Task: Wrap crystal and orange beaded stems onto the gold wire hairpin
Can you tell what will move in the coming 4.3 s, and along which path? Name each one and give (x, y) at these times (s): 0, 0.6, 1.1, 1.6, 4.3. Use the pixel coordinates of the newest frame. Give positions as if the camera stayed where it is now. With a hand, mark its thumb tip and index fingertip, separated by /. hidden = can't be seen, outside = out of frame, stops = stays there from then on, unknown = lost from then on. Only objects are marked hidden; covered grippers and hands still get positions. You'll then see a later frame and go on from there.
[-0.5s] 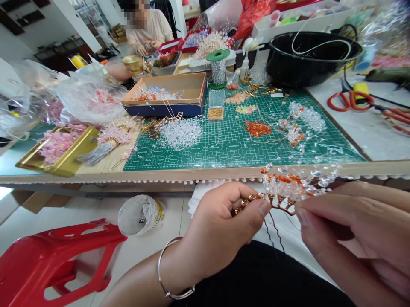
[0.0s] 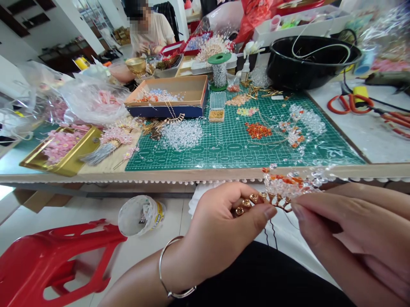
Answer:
gold hairpin with crystal and orange beads: (277, 194) (284, 188) (295, 192) (334, 257) (309, 233)
left hand: (280, 210)/(265, 211) (278, 201)/(279, 201) (285, 211)/(280, 202) (309, 253)/(327, 265) (305, 236)/(274, 231)

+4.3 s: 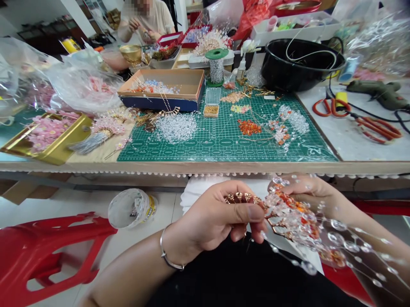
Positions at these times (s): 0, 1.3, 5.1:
gold hairpin with crystal and orange beads: (281, 211) (331, 13) (274, 183)
red-handled pliers: (375, 128) outside hidden
left hand: (274, 210)/(252, 210) (315, 17)/(308, 32) (265, 167)/(250, 183)
right hand: (282, 198)/(268, 203) (384, 66)/(371, 60) (341, 131)/(341, 128)

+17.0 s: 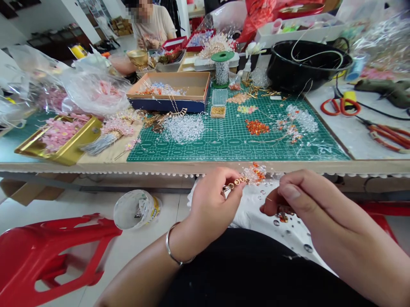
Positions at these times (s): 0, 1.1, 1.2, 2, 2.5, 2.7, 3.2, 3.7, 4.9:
gold hairpin with crystal and orange beads: (249, 177) (264, 221) (266, 221) (266, 223) (265, 224) (272, 220) (281, 231) (282, 233) (277, 231)
crystal and orange beaded wire stem: (284, 214) (308, 213) (303, 211) (290, 212) (278, 219) (282, 208) (290, 215) (290, 217) (284, 218)
left hand: (240, 184)/(241, 183) (262, 222)/(259, 213) (262, 222)/(260, 212) (266, 229)/(260, 216) (263, 236)/(259, 220) (253, 220)/(264, 213) (274, 237)/(271, 235) (282, 250)/(279, 249) (248, 232)/(253, 245)
right hand: (282, 187)/(271, 202) (275, 212)/(285, 221) (271, 212)/(282, 221) (268, 209)/(293, 223) (273, 221)/(280, 233) (276, 209)/(282, 223) (288, 235)/(293, 239) (287, 232)/(285, 235) (274, 231)/(284, 235)

